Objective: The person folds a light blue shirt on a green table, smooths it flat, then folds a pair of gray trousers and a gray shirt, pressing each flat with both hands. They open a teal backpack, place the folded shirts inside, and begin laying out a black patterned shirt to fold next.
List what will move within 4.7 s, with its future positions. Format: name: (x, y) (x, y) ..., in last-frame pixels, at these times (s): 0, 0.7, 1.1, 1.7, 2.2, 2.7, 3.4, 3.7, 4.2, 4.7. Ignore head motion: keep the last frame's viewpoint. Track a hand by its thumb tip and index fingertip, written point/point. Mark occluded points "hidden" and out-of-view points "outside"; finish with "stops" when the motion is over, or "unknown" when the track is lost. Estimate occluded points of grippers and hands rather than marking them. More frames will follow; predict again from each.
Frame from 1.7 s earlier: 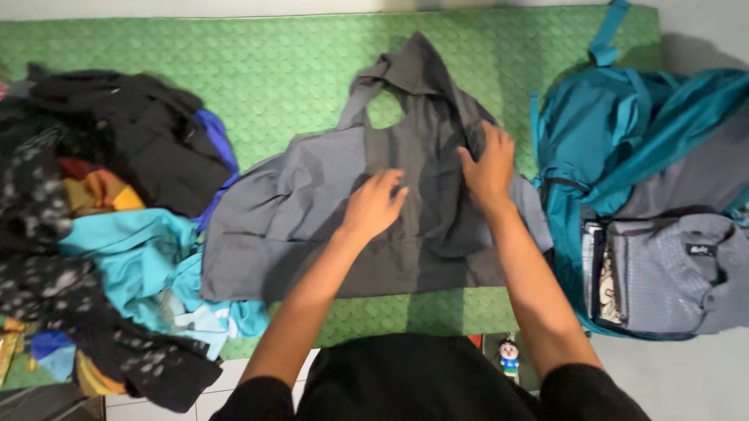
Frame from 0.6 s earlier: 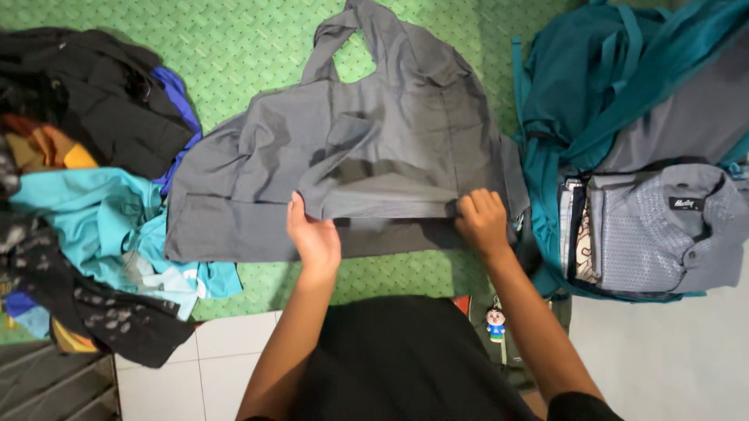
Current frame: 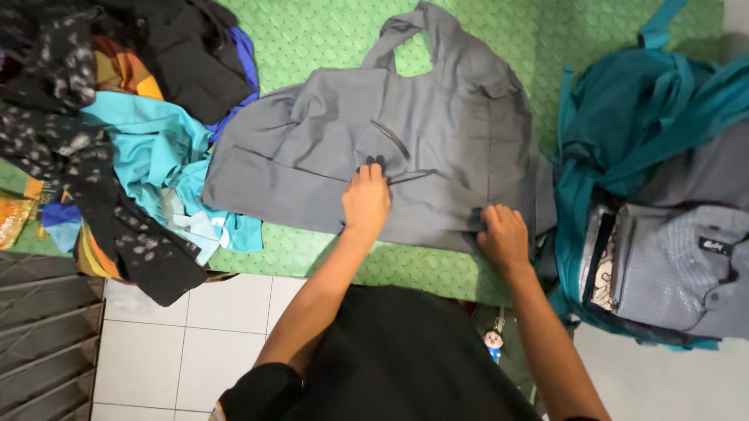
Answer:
plain gray collared shirt: (392, 158) (391, 152) (390, 155) (397, 154) (393, 152) (388, 157) (379, 155) (364, 145) (358, 151) (370, 166)
left hand: (390, 175)/(377, 168) (333, 190)/(327, 179) (423, 176)/(416, 170) (412, 150)/(406, 133) (395, 156)/(380, 136) (313, 195)/(281, 165) (299, 109)/(289, 97) (221, 72)/(210, 77) (197, 133)/(200, 123) (221, 151)/(215, 145)
right hand: (485, 228)/(486, 218) (480, 236)/(485, 221) (492, 232)/(499, 210) (515, 224)/(518, 214) (513, 220)/(518, 215) (425, 216)/(431, 185) (377, 97)/(376, 64) (392, 93)/(398, 89) (401, 138)/(400, 126) (372, 169)/(379, 154)

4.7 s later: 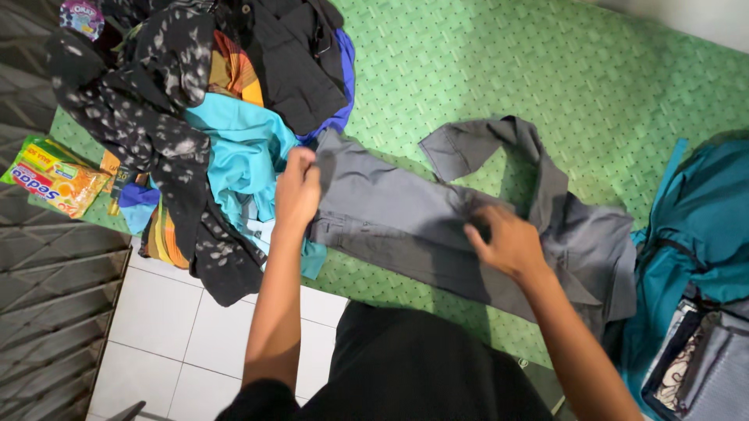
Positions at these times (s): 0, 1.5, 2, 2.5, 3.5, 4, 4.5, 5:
plain gray collared shirt: (468, 228) (472, 246) (470, 245) (447, 234) (458, 232) (459, 227) (457, 222) (458, 229)
left hand: (314, 170)/(308, 162) (559, 199)/(564, 191) (514, 254)/(525, 250) (497, 196)/(486, 191) (367, 177)/(343, 150) (319, 139)/(299, 134) (337, 154)/(322, 143) (346, 148)/(337, 136)
right hand: (467, 230)/(477, 215) (579, 262)/(582, 246) (579, 256)/(581, 265) (615, 226)/(614, 234) (538, 235)/(550, 218) (442, 215)/(448, 187) (438, 214)/(444, 184) (439, 221)/(446, 192)

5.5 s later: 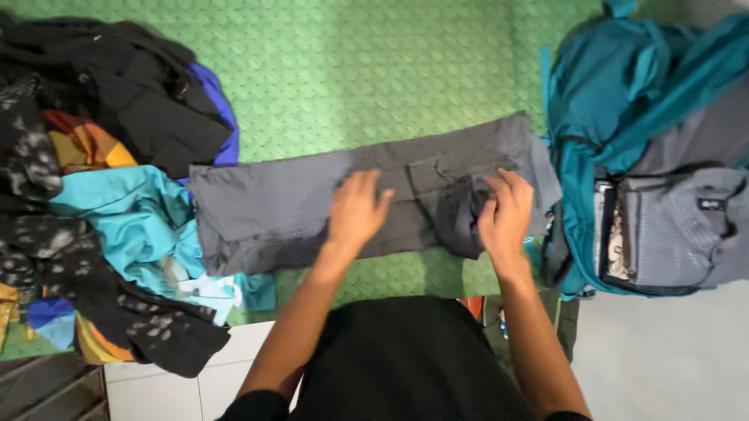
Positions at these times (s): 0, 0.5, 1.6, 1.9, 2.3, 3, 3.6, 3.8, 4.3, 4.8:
left hand: (387, 194)/(371, 174) (374, 180)/(351, 158) (243, 207)/(235, 213) (267, 210)/(253, 195) (235, 237)/(240, 225) (241, 206)/(233, 214) (347, 190)/(338, 173) (342, 186)/(325, 167) (326, 185)/(300, 183) (322, 183)/(289, 180)
right hand: (494, 201)/(489, 180) (494, 187)/(492, 180) (480, 172)/(483, 162) (471, 166)/(470, 160) (483, 176)/(480, 172) (486, 157)/(487, 164) (504, 168)/(495, 165) (505, 167)/(498, 161) (506, 154)/(500, 161) (490, 177)/(496, 175)

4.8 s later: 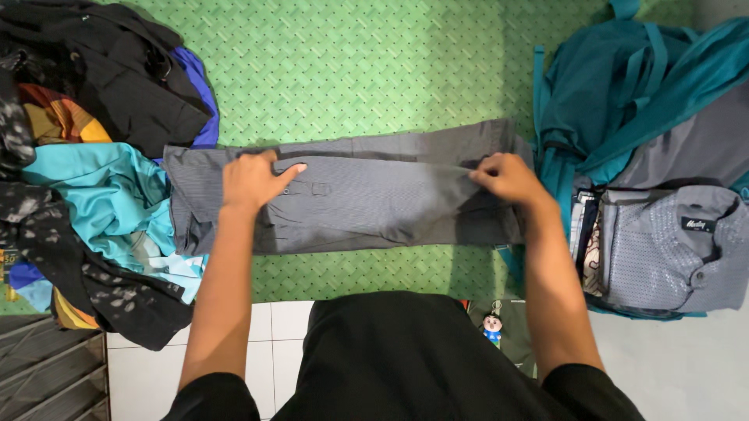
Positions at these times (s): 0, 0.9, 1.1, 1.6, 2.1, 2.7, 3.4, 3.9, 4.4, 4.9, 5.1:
plain gray collared shirt: (345, 193) (346, 193) (346, 196) (347, 192) (375, 149) (374, 150) (369, 176) (364, 179) (363, 172) (368, 175) (370, 176)
left hand: (303, 172)/(273, 168) (425, 256)/(431, 217) (409, 230)/(407, 195) (336, 207)/(306, 169) (353, 216)/(348, 181) (384, 208)/(366, 176) (341, 303)/(335, 294) (341, 293)/(333, 280) (341, 280)/(344, 270) (337, 317)/(317, 293) (340, 311)/(359, 285)
right hand: (473, 179)/(481, 177) (454, 170)/(483, 156) (466, 151)/(487, 149) (393, 207)/(426, 174) (388, 155)/(402, 122) (385, 149)/(381, 120) (384, 289)/(368, 268) (374, 298)/(372, 270) (399, 280)/(388, 267) (399, 317)/(379, 283) (403, 304)/(373, 283)

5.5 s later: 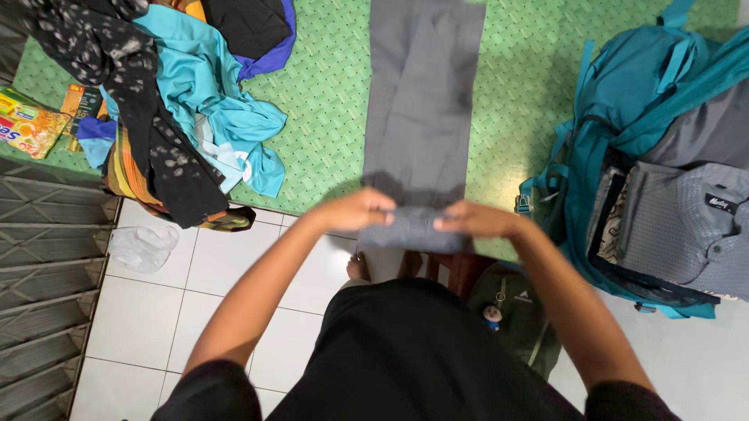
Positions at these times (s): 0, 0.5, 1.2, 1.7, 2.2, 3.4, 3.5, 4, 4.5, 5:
plain gray collared shirt: (421, 126) (422, 119) (426, 106) (423, 92) (424, 74) (424, 160) (421, 159) (427, 155) stops
left hand: (393, 222)/(394, 223) (375, 174)/(350, 163) (394, 112)/(390, 98) (384, 43)/(371, 30) (428, 58)/(420, 22) (394, 138)/(398, 129) (392, 128)/(392, 118) (427, 151)/(427, 122) (421, 157)/(423, 127) (394, 161)/(377, 153)
right hand: (438, 223)/(446, 235) (454, 189)/(453, 188) (459, 112)/(456, 107) (464, 48)/(474, 36) (432, 51)/(437, 21) (460, 120)/(450, 144) (460, 128)/(450, 137) (465, 145)/(474, 141) (427, 157)/(436, 127) (419, 159)/(421, 140)

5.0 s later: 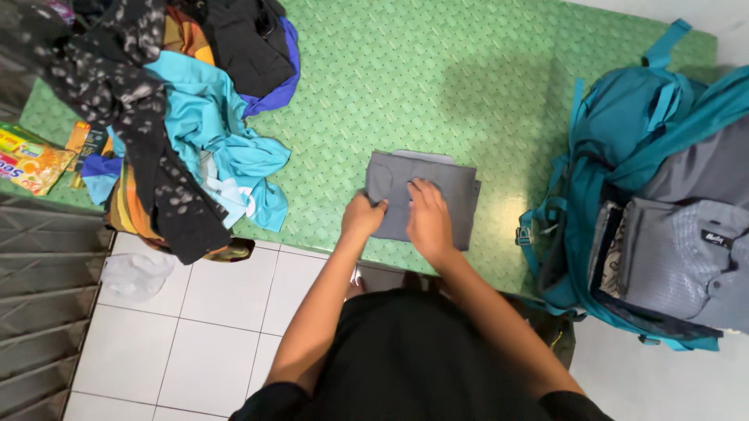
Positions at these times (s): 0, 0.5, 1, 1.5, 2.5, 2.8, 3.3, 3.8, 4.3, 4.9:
plain gray collared shirt: (421, 199) (404, 171) (396, 195) (400, 195) (409, 203) (401, 210) (554, 249) (621, 266) (602, 264) (602, 264)
teal backpack: (646, 199) (646, 199) (646, 199) (646, 199) (646, 199) (646, 199) (646, 199) (646, 199) (635, 209) (556, 175)
left hand: (387, 203)/(370, 194) (411, 229)/(432, 190) (357, 206)/(345, 185) (363, 170)/(365, 165) (391, 188)/(364, 157) (382, 199)/(355, 185) (545, 230)/(522, 203) (642, 246)/(615, 204) (572, 201)/(563, 195) (476, 170)/(470, 176)
right hand: (411, 205)/(412, 185) (443, 182)/(439, 170) (436, 193)/(441, 178) (449, 184)/(457, 181) (444, 197)/(479, 189) (435, 208)/(453, 212) (634, 269)/(667, 275) (719, 285)/(740, 285) (685, 293)/(677, 294) (601, 261)/(596, 259)

